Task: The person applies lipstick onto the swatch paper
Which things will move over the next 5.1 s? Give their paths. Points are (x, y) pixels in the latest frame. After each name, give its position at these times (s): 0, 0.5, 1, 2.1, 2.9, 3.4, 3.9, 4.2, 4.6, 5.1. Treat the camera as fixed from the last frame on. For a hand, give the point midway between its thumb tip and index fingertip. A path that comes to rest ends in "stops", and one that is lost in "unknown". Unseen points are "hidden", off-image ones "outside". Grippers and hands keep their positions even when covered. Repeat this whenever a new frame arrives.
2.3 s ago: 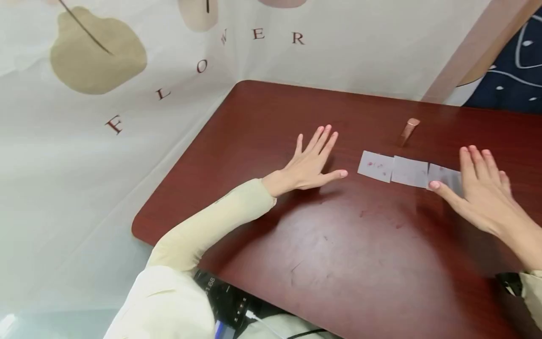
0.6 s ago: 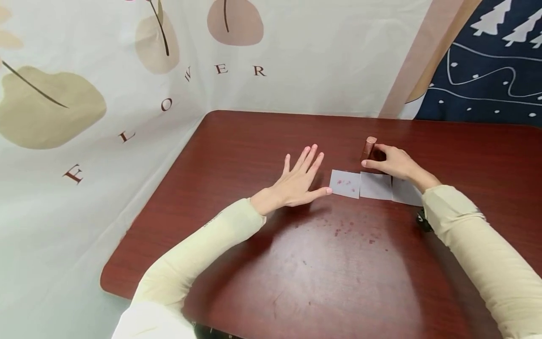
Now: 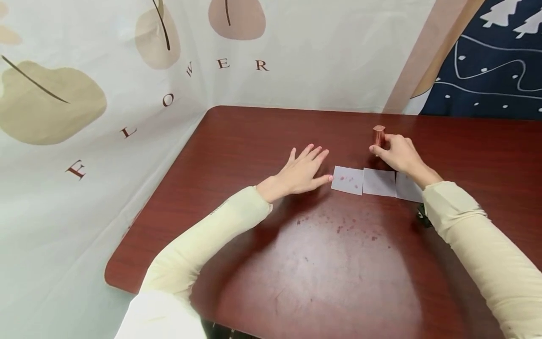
rose-gold lipstick tube: (378, 149) (370, 166) (378, 171) (413, 160) (405, 149) (406, 152) (400, 150) (398, 152) (396, 151) (388, 150)
rose-gold lipstick cap: (379, 136) (355, 163) (364, 168) (375, 158) hidden hidden hidden hidden hidden hidden
left hand: (324, 162) (344, 161) (352, 168) (371, 160) (394, 145) (395, 142) (395, 142) (394, 144) (392, 144) (381, 147)
right hand: (368, 149) (360, 166) (370, 171) (402, 170) (397, 157) (399, 154) (397, 159) (397, 158) (394, 158) (390, 155)

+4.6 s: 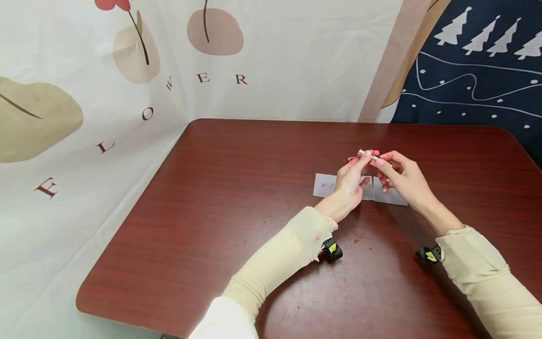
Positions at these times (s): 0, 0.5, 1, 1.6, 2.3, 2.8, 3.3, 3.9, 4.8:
rose-gold lipstick tube: (370, 156) (363, 155) (353, 163) (335, 166) (334, 167) (333, 169) (333, 171) (333, 174) (333, 177)
left hand: (367, 150) (357, 153) (314, 175) (317, 181) stops
right hand: (369, 163) (365, 160) (347, 165) (328, 168) (327, 170) (326, 172) (325, 173) (325, 177) (325, 179)

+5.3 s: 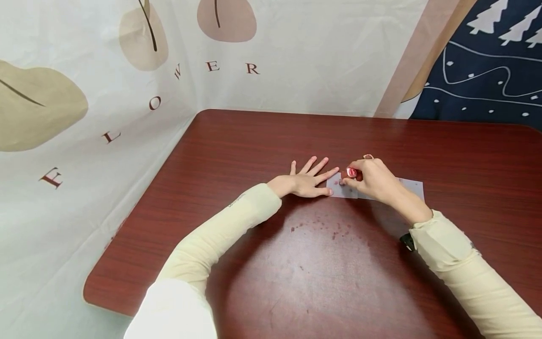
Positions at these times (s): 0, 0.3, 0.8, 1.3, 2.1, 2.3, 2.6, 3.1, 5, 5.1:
rose-gold lipstick tube: (349, 176) (349, 177) (350, 179) (352, 181) (353, 182) (353, 182) (354, 183) (354, 184) (354, 191) (354, 191)
right hand: (339, 178) (339, 179) (340, 180) (342, 182) (344, 184) (344, 184) (345, 185) (344, 186) (343, 194) (343, 194)

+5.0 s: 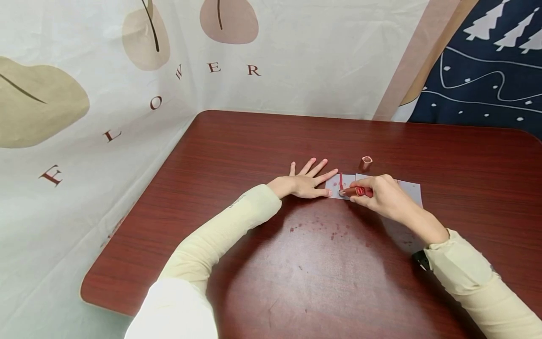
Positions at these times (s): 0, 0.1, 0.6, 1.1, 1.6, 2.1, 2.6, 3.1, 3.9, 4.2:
rose-gold lipstick tube: (354, 191) (354, 191) (355, 193) (355, 194) (354, 193) (388, 177) (392, 174) (385, 171) (382, 173) (381, 173)
right hand: (343, 194) (344, 195) (344, 196) (345, 198) (346, 198) (377, 183) (382, 177) (379, 175) (373, 175) (373, 175)

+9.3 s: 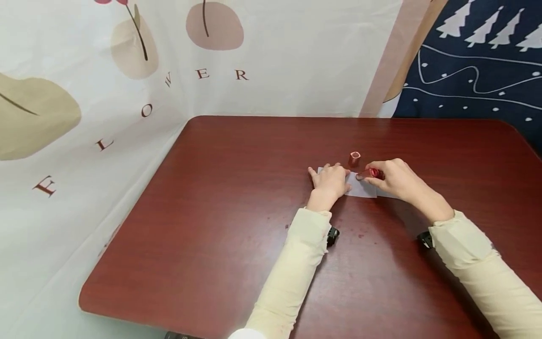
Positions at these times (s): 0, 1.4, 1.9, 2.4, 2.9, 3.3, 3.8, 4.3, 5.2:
right hand: (359, 176) (360, 179) (360, 180) (360, 180) (360, 181) (359, 182) (360, 183) (360, 184) (360, 187)

